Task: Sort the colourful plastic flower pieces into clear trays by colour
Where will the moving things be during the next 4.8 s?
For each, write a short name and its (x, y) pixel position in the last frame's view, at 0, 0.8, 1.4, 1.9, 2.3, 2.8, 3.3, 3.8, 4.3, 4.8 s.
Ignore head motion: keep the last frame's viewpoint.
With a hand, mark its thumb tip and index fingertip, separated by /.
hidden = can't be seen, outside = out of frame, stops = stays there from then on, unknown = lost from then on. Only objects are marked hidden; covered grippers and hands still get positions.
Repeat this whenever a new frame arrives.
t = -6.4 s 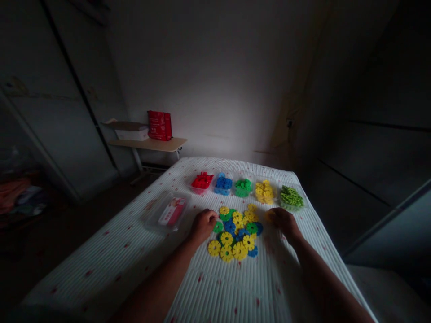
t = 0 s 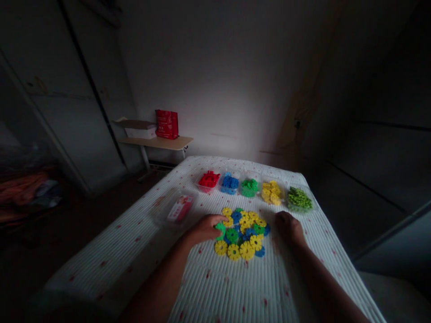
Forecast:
bunch of green flower pieces: (220, 229) (230, 233) (228, 234) (243, 189) hidden hidden hidden hidden hidden hidden
left hand: (219, 235)/(229, 220) (228, 236)/(238, 228) (225, 239)/(234, 231) (245, 190)/(243, 189) (238, 199)/(240, 196) (213, 219)/(219, 218) stops
right hand: (278, 219)/(275, 219) (278, 219)/(275, 220) (278, 220)/(275, 220) (279, 219)/(275, 219) (278, 220)/(274, 219) (274, 221)/(271, 221) (268, 229)/(264, 226) (273, 222)/(277, 225) (270, 230)/(265, 227) (264, 230)/(258, 225)

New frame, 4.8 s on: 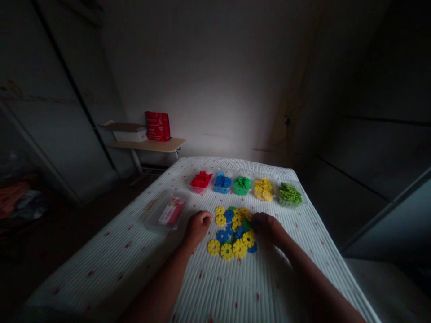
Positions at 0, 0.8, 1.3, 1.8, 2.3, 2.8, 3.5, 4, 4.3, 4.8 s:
bunch of blue flower pieces: (253, 225) (254, 228) (254, 220) (244, 231) (243, 232) (229, 184) hidden hidden hidden hidden
bunch of yellow flower pieces: hidden hidden hidden hidden hidden hidden (253, 220) (253, 220) (253, 220) (258, 213)
left hand: (207, 219)/(213, 218) (207, 220)/(213, 218) (207, 220)/(213, 218) (207, 220)/(213, 218) (207, 220)/(213, 219) (208, 220)/(213, 218) (208, 219)/(213, 215) (213, 210)/(216, 206) (211, 210)/(216, 208) (212, 211)/(216, 210)
right hand: (256, 226)/(251, 222) (256, 230)/(255, 227) (257, 222)/(255, 221) (247, 237)/(238, 227) (248, 238)/(242, 230) (229, 187)/(230, 181) (268, 214)/(266, 217) (267, 215)/(262, 216) (258, 217)/(256, 218) (257, 212)/(258, 212)

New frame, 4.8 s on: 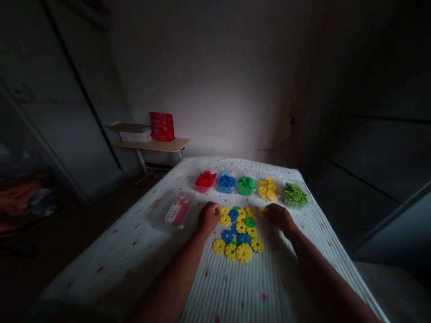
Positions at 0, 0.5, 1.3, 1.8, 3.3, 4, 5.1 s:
bunch of yellow flower pieces: (263, 213) (250, 211) (256, 218) (258, 218) hidden hidden hidden
bunch of green flower pieces: (250, 222) (250, 222) (250, 222) (250, 222) (250, 222) (251, 217) (261, 212)
right hand: (262, 212)/(263, 213) (250, 210)/(248, 208) (253, 220)/(250, 218) (257, 220)/(258, 219) (256, 217)/(256, 221) (252, 216)/(251, 215) (264, 212)/(263, 212)

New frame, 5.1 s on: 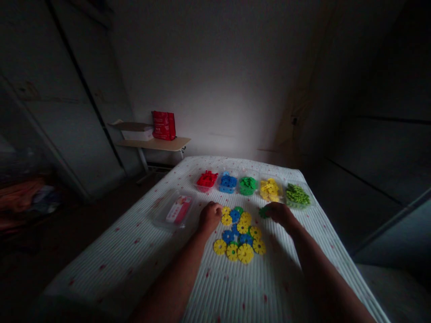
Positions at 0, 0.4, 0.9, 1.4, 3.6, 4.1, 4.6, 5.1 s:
bunch of green flower pieces: (263, 213) (241, 209) (240, 211) (243, 211) hidden hidden hidden hidden
bunch of yellow flower pieces: (255, 232) (255, 232) (255, 232) (255, 232) (255, 232) (256, 231) (248, 221) (244, 225)
left hand: (218, 210)/(223, 210) (218, 210)/(223, 210) (218, 210)/(223, 210) (218, 210)/(223, 210) outside (220, 208)/(223, 209) (218, 213)/(221, 213) (217, 213)/(220, 213)
right hand: (266, 213)/(264, 212) (244, 211)/(239, 206) (243, 214)/(244, 212) (247, 213)/(251, 210) (267, 218)/(264, 218) (256, 233)/(258, 231) (249, 226)/(246, 221) (248, 232)/(244, 225)

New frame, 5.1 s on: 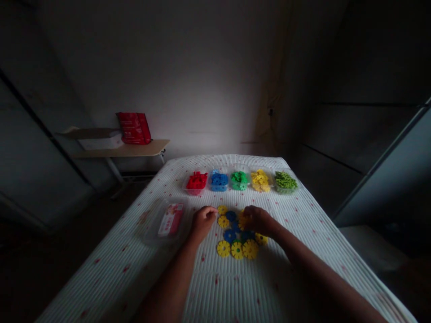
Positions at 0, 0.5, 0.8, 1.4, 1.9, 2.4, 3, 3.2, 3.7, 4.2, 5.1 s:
bunch of yellow flower pieces: (244, 220) (246, 213) (244, 214) (244, 214) (256, 213) (264, 181) hidden hidden hidden hidden hidden
blue flower piece: hidden (247, 236) (247, 236) (247, 236) (247, 236) (247, 236) (247, 236) (247, 236) (254, 237) (260, 237) (257, 220)
yellow flower piece: (261, 238) (261, 238) (261, 238) (261, 238) (261, 238) (261, 238) (261, 238) (261, 238) (261, 238) (275, 234) (268, 223)
right hand: (248, 226)/(243, 220) (250, 218)/(242, 210) (249, 219)/(241, 210) (248, 220)/(240, 210) (258, 220)/(259, 218) (266, 177)/(267, 169) (258, 214)/(259, 217) (253, 223)/(255, 223) (249, 233)/(247, 215) (263, 225)/(262, 209) (267, 231)/(259, 212)

